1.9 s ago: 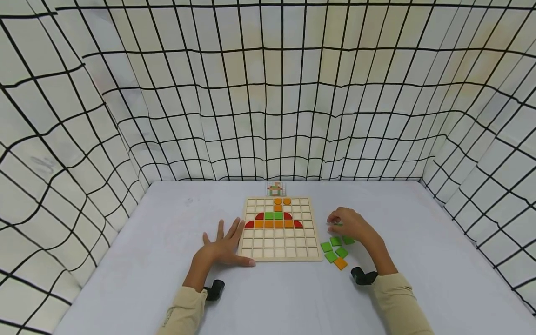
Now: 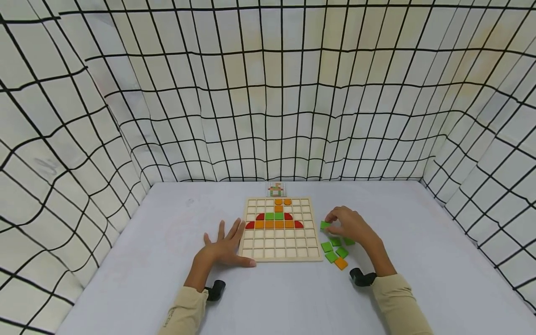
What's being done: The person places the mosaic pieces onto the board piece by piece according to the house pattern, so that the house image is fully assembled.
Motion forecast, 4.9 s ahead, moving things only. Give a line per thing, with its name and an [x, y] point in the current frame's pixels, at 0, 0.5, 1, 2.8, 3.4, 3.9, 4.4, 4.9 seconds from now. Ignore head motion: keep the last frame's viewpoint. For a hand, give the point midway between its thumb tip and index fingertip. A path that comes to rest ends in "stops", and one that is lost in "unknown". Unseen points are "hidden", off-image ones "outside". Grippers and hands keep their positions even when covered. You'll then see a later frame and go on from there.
green square tile: [326, 226] [304, 228] [283, 227] [259, 233] stops
right hand: [315, 226] [293, 228] [274, 228] [249, 233] [249, 233] [256, 229] [282, 226] [308, 230]

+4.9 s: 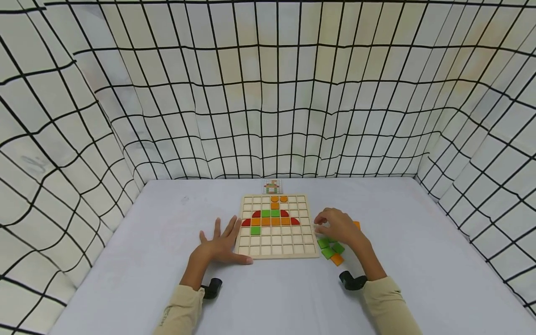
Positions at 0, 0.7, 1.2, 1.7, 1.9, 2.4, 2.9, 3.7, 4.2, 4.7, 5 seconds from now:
green square tile: [332, 240] [331, 237] [330, 235] [325, 232] [318, 231] [300, 231] [290, 230] stops
right hand: [304, 227] [318, 236] [319, 235] [314, 232] [307, 232] [289, 231] [279, 231] stops

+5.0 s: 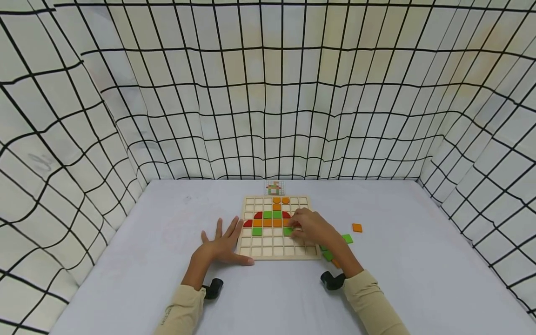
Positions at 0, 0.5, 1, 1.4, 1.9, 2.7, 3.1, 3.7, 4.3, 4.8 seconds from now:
green square tile: [324, 246] [324, 246] [324, 246] [323, 243] [325, 239] [323, 238] [322, 237] [301, 238] [271, 239] [261, 239]
right hand: [279, 232] [292, 232] [306, 241] [310, 243] [314, 240] [313, 240] [311, 238] [290, 239] [260, 240] [250, 240]

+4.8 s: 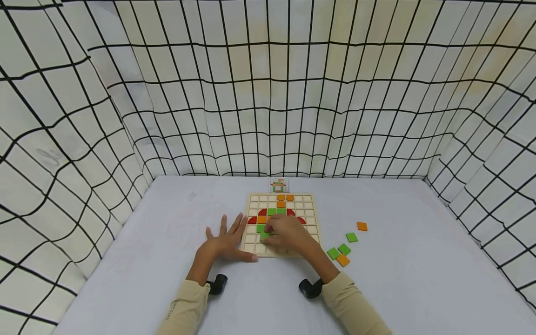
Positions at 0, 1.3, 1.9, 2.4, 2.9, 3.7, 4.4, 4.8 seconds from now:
green square tile: [352, 237] [352, 237] [352, 237] [352, 237] [352, 237] [349, 234] [344, 230] [340, 230]
right hand: [254, 237] [251, 239] [261, 226] [287, 217] [324, 223] [335, 233] [333, 230] [329, 230]

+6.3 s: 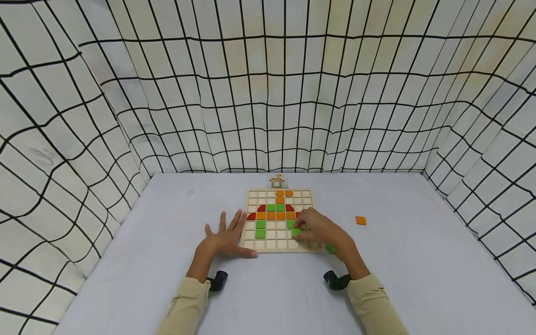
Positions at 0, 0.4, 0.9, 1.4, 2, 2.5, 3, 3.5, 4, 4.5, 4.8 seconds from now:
green square tile: [331, 249] [331, 249] [331, 249] [331, 249] [331, 249] [331, 249] [331, 249] [333, 246] [331, 246] [328, 243] [323, 241]
right hand: [284, 233] [281, 234] [279, 234] [280, 235] [281, 232] [291, 230] [309, 239] [320, 247] [320, 245] [318, 244] [312, 241]

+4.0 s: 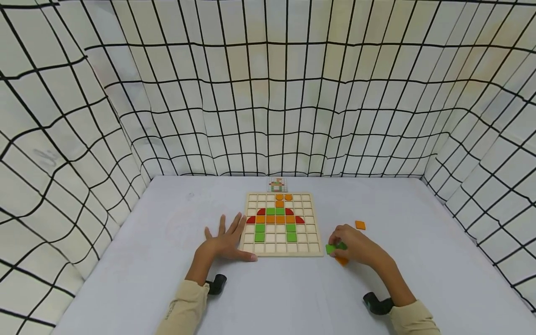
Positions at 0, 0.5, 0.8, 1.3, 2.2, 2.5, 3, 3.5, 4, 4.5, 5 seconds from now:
green square tile: [331, 249] [328, 247] [323, 244] [301, 246] [269, 248] [261, 247] stops
right hand: [319, 249] [318, 247] [312, 244] [290, 246] [259, 248] [252, 247] [248, 248] [248, 248] [249, 249] [260, 237] [297, 226]

